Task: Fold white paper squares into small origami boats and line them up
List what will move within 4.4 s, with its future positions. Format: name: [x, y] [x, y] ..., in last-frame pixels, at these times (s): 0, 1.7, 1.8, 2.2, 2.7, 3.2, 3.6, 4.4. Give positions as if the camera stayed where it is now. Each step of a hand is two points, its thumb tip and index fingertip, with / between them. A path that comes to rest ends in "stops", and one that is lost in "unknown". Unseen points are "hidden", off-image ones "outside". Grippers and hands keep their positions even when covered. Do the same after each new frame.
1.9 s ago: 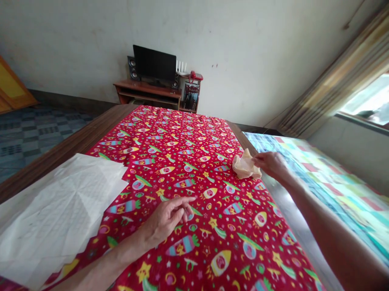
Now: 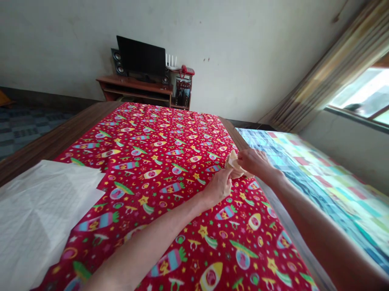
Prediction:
folded paper boat: [237, 162] [233, 166] [234, 166] [237, 168] [235, 165] [235, 166] [234, 166] [246, 167]
left hand: [230, 180]/[239, 172] [222, 171]/[229, 165] [220, 171]/[226, 164] [200, 175]/[208, 168] [197, 176]/[206, 173] unknown

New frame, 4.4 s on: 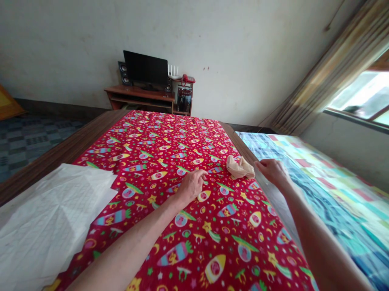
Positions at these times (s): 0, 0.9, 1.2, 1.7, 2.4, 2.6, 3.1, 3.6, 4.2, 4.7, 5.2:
white paper square: [52, 216] [52, 216] [52, 216] [51, 215] [141, 203] [167, 211] [180, 218] [180, 219] [181, 226] [179, 215] [178, 212]
left hand: [200, 178]/[209, 176] [147, 187]/[158, 184] [81, 226]/[79, 199] [76, 229]/[70, 208] [121, 240]/[130, 243] [159, 237]/[167, 245] [150, 233]/[173, 219] [154, 231]/[168, 223] [158, 236]/[169, 228] [158, 235]/[159, 243] [158, 220]/[151, 233]
right hand: [255, 163]/[258, 170] [198, 214]/[204, 223] [197, 216]/[203, 223] [197, 217]/[203, 224] [200, 221]/[192, 216] [190, 235]/[180, 219] [201, 226]/[190, 223] [203, 222]/[191, 220] [206, 229]/[195, 230] [201, 224]/[202, 233] [197, 212]/[206, 223]

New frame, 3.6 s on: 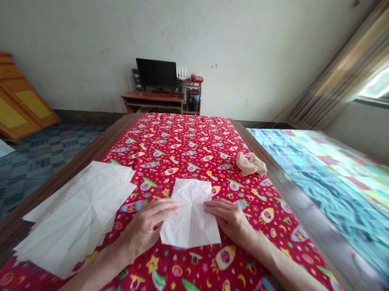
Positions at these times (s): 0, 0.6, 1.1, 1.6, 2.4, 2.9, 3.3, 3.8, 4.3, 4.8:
white paper square: [191, 210] [192, 217] [190, 207] [188, 205] [190, 202] [189, 201] [188, 200] [189, 202] stops
left hand: [168, 219]/[181, 213] [172, 223]/[182, 218] [172, 223]/[173, 230] [172, 210]/[166, 221] [193, 224]/[202, 208] [193, 227]/[205, 210] [195, 232]/[207, 217] [186, 233]/[198, 216] [175, 215]/[182, 198] [171, 193]/[171, 193]
right hand: [214, 214]/[202, 211] [216, 221]/[206, 221] [211, 216]/[212, 224] [208, 205]/[216, 216] [207, 203]/[215, 213] [207, 202]/[214, 213] [210, 210]/[203, 194] [207, 242]/[201, 210] [208, 234]/[201, 210] [208, 233]/[201, 210]

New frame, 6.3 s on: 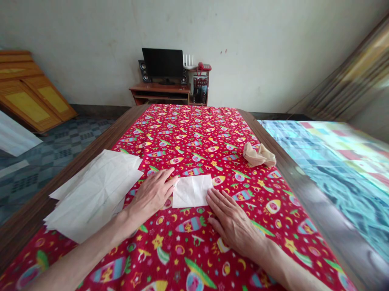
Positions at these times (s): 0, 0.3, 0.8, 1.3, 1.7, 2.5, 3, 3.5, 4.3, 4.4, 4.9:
white paper square: [192, 192] [192, 192] [194, 191] [192, 191] [195, 189] [201, 199] [200, 190] stops
left hand: [173, 187]/[178, 179] [178, 192]/[182, 178] [186, 204]/[193, 185] [183, 211]/[185, 184] [183, 207]/[188, 186] [185, 207]/[194, 207] [189, 190]/[186, 198] [191, 187]/[196, 180] [204, 212]/[211, 195] [203, 212]/[210, 194] [196, 214]/[201, 193]
right hand: [212, 218]/[205, 197] [212, 218]/[205, 197] [213, 217]/[205, 198] [207, 211]/[199, 201] [193, 207]/[191, 206] [220, 211]/[213, 209] [214, 193]/[221, 206] [214, 190]/[219, 200] [211, 209]/[203, 195] [207, 218]/[202, 196] [212, 218]/[207, 197]

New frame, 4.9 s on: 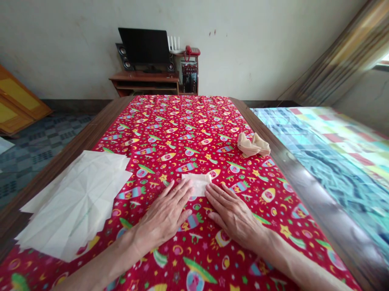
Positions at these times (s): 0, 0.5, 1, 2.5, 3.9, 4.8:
left hand: [192, 211]/[197, 189] [188, 200]/[191, 180] [182, 200]/[189, 185] [188, 199]/[183, 207] [189, 201]/[196, 194] [161, 226]/[184, 211]
right hand: [210, 214]/[203, 193] [209, 195]/[204, 180] [209, 188]/[214, 186] [210, 207]/[208, 208] [207, 213]/[203, 206] [206, 212]/[204, 207]

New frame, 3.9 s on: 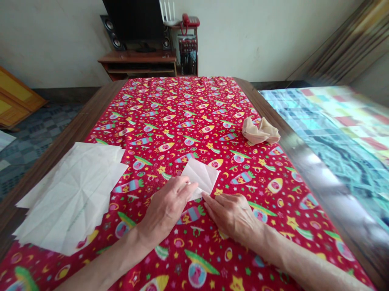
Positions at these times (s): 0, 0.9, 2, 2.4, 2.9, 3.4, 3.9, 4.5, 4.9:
white paper square: [199, 178] [195, 181] [200, 180] [205, 188] [203, 185] stops
left hand: [189, 194]/[197, 186] [161, 220]/[185, 203] [177, 198]/[192, 194] [183, 205]/[199, 198] [178, 210]/[197, 201] [178, 213]/[201, 203] [183, 215]/[201, 203] stops
right hand: [209, 205]/[204, 198] [208, 204]/[205, 199] [221, 198]/[216, 194] [207, 218]/[207, 218] [211, 196]/[219, 205] [211, 192]/[218, 200] [210, 192]/[219, 200] [213, 196]/[212, 192] [212, 230]/[202, 205]

